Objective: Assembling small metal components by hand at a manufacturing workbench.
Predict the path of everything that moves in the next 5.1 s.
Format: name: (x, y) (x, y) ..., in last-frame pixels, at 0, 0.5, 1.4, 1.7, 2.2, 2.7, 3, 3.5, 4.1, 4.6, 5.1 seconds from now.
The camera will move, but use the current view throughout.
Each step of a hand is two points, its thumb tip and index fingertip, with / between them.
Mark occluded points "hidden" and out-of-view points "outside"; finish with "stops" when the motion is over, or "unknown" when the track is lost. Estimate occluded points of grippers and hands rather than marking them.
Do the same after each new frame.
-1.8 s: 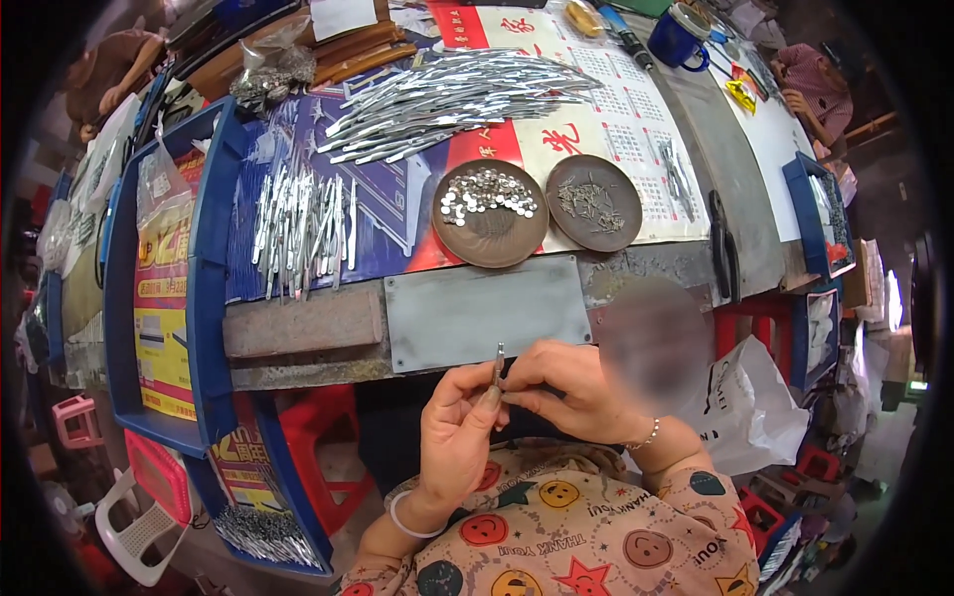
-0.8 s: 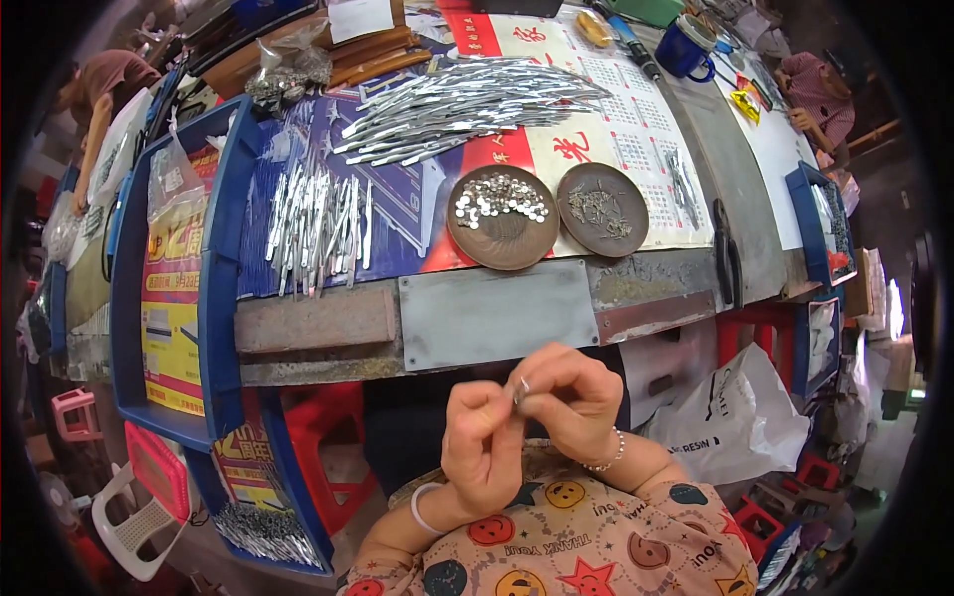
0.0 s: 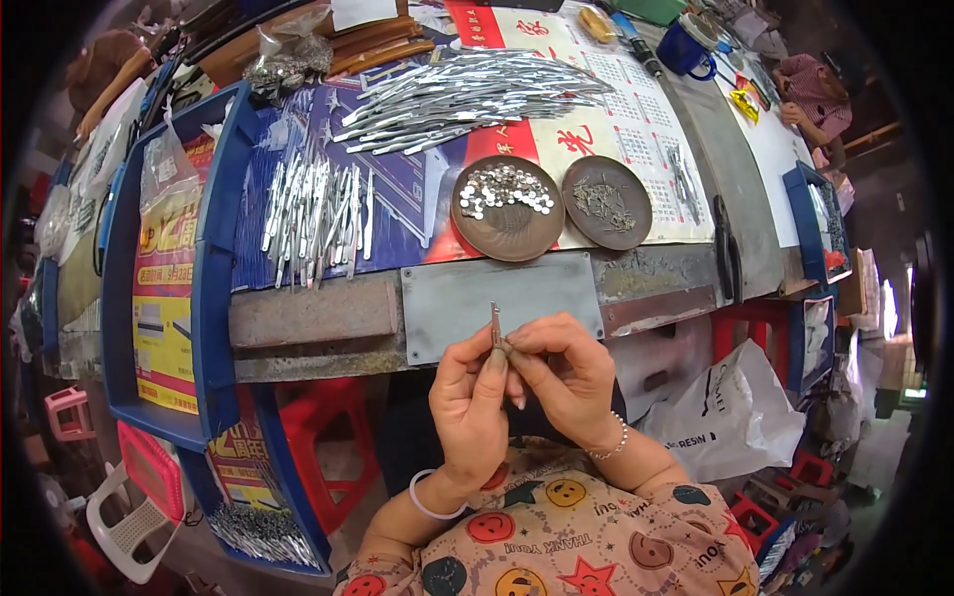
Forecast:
slim silver metal strip with small fitting: (496, 331) (452, 361) (528, 400) (538, 420) (532, 406) (529, 403) (520, 402) (506, 413) (515, 397) (532, 421) hidden
left hand: (493, 358)/(493, 329) (449, 391)/(450, 363) (514, 428)/(525, 398) (528, 440)/(531, 423) (521, 434)/(523, 414) (523, 430)/(515, 402) (514, 431)/(506, 414) (503, 436)/(492, 424) (511, 432)/(502, 422) (518, 427)/(529, 412) (446, 295)/(445, 290)
right hand: (522, 356)/(522, 344) (563, 391)/(563, 378) (528, 422)/(538, 411) (538, 429)/(546, 411) (517, 418)/(531, 412) (539, 408)/(579, 360) (518, 388)/(558, 323) (533, 358)/(545, 360) (504, 420)/(527, 419) (543, 386)/(563, 399) (556, 352)/(557, 354)

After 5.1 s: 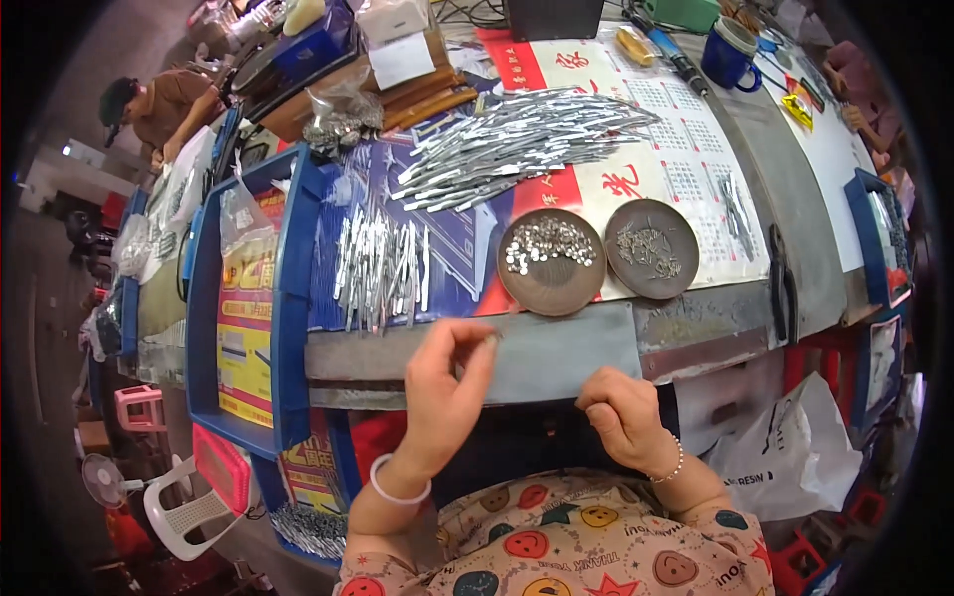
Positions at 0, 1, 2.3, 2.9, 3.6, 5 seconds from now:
slim silver metal strip: hidden hidden (567, 436) (524, 456) (505, 457) (541, 455)
left hand: (485, 346)/(485, 342) (467, 211)/(458, 206) (555, 452)/(554, 429) (517, 470)/(523, 456) (496, 461)/(508, 455) (536, 461)/(550, 457)
right hand: (584, 402)/(587, 403) (562, 414)/(577, 409) (575, 424)/(574, 420) (484, 220)/(484, 212) (630, 232)/(629, 222) (657, 244)/(650, 227)

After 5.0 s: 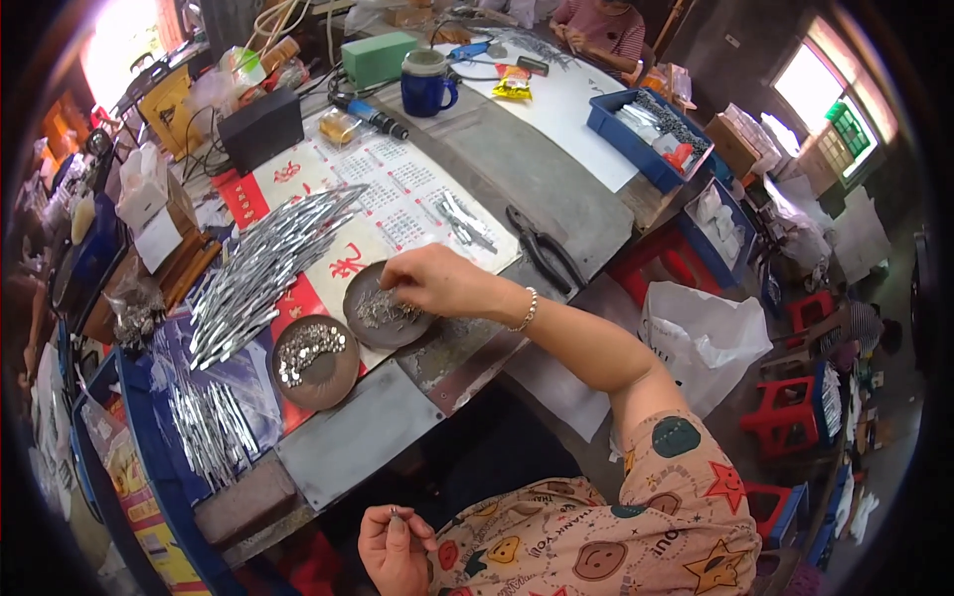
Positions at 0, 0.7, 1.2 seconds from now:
left hand: (397, 519)/(407, 511) (366, 504)/(381, 511) (351, 507)/(367, 497)
right hand: (401, 294)/(390, 284) (385, 350)/(388, 345) (362, 468)/(375, 457)

